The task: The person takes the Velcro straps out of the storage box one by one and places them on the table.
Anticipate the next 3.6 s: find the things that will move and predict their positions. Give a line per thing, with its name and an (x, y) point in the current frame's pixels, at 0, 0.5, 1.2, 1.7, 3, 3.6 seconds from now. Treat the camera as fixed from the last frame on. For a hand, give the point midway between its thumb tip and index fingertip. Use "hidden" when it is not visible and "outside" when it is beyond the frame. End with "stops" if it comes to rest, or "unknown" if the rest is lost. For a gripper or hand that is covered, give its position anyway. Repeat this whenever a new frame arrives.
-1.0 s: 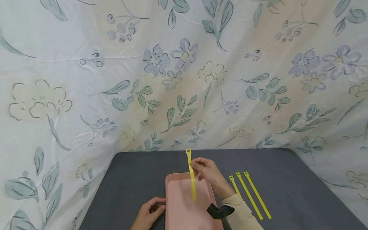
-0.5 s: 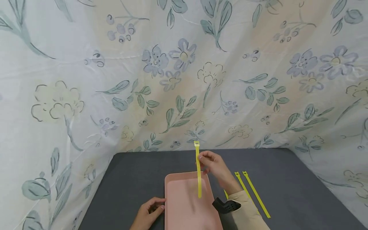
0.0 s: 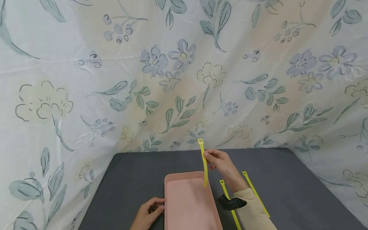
yellow Velcro strap: (205, 163) (211, 159) (226, 158) (242, 161) (265, 182) (263, 187)
right hand: (204, 155) (211, 151) (226, 149) (241, 151) (264, 170) (263, 180)

